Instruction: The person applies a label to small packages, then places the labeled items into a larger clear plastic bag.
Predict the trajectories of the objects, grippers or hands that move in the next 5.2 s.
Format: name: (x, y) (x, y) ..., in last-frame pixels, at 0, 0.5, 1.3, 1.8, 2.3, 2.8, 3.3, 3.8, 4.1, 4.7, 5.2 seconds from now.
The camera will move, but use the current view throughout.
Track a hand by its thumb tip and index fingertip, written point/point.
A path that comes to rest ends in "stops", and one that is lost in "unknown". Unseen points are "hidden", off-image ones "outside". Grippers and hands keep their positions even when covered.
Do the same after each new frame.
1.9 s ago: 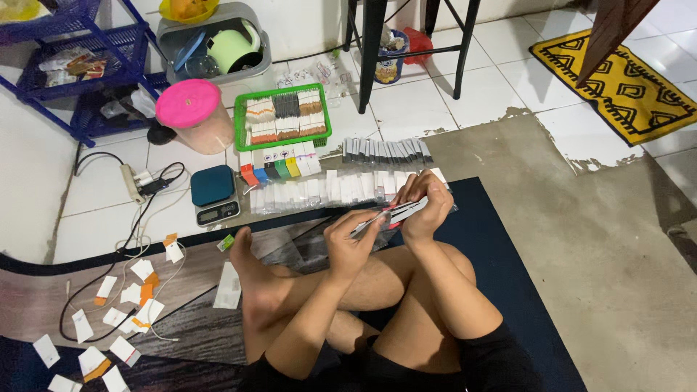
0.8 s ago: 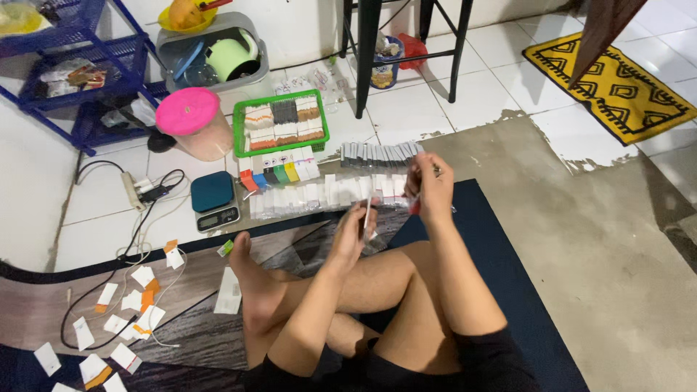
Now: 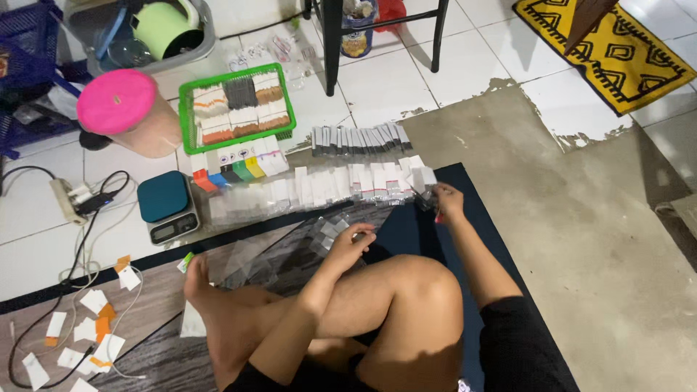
red and silver stapler: (439, 209) (441, 168) hidden hidden hidden (405, 300) (389, 315) (409, 263) (401, 264) (370, 259) (364, 263)
small clear packet with gray-white label: (423, 183) (414, 143) stops
clear packet with long white label: hidden hidden (338, 227) (334, 236) (362, 216) (332, 269) (327, 252) (373, 235) (374, 246) (342, 249) (315, 241)
small clear packet with white label: hidden hidden (327, 234) (327, 234) (357, 218) (314, 277) (303, 273) (332, 250) (323, 257) (309, 271) (309, 271)
left hand: (375, 236)/(372, 229) (374, 236)/(373, 236) (297, 213)/(301, 215) (255, 267)/(263, 264) (259, 273)/(265, 269) (325, 338)/(298, 317) (334, 289)/(320, 276) (329, 230)/(329, 228) (315, 242)/(320, 243) (328, 266)/(310, 242) (318, 236)/(313, 231)
right hand: (432, 188)/(433, 184) (432, 160)/(435, 158) (355, 253)/(360, 244) (347, 245)/(353, 239) (371, 219)/(376, 218) (346, 285)/(347, 284) (341, 288)/(344, 264) (381, 238)/(384, 232) (376, 242)/(378, 234) (342, 239)/(344, 233) (333, 243)/(334, 235)

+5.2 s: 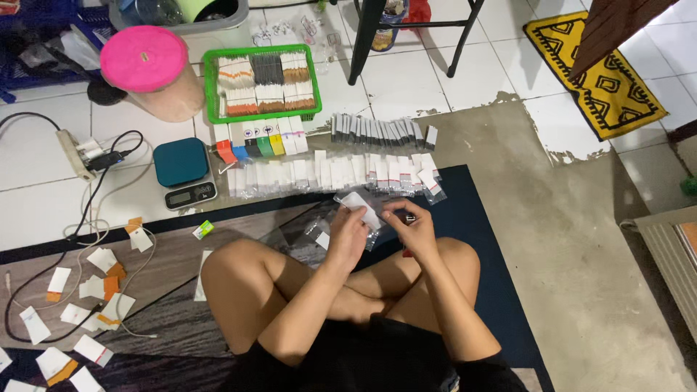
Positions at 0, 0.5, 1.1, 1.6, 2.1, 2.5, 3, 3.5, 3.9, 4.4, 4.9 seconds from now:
red and silver stapler: (408, 232) (411, 235) (427, 236) (427, 236) (433, 237) (432, 241) (430, 241) stops
clear packet with long white label: (359, 210) (367, 213) (383, 205) (388, 208) (388, 212) (397, 211) (400, 210) (400, 206) (395, 207) stops
left hand: (367, 205)/(361, 200) (372, 198)/(368, 196) (358, 199)/(351, 198) (367, 203)/(364, 199) (377, 217)/(371, 199) (388, 214)/(380, 216) (382, 218)/(375, 202) (372, 209)/(375, 207) (383, 210)/(379, 208) (382, 208)/(373, 198) (387, 209)/(385, 207)
right hand: (381, 213)/(383, 205) (381, 216)/(386, 212) (409, 208)/(409, 202) (408, 210)/(411, 202) (407, 217)/(410, 207) (409, 220)/(407, 216) (413, 215)/(412, 218) (412, 212)/(410, 211) (408, 215)/(407, 213) (410, 211)/(411, 216) (409, 212)/(411, 222)

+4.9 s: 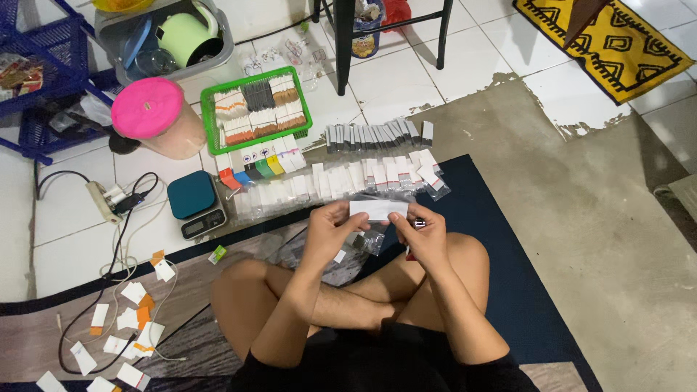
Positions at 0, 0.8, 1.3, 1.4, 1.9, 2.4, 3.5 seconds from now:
left hand: (367, 213)/(366, 211) (377, 240)/(370, 205) (352, 213)/(352, 213) (352, 213)/(353, 213) (349, 208)/(351, 209) (350, 218)/(353, 218) (348, 217)/(341, 213)
right hand: (392, 213)/(395, 223) (389, 219)/(387, 220) (391, 215)/(392, 216) (392, 213)/(393, 208) (407, 209)/(398, 206) (411, 214)/(403, 215) (404, 213)/(404, 211)

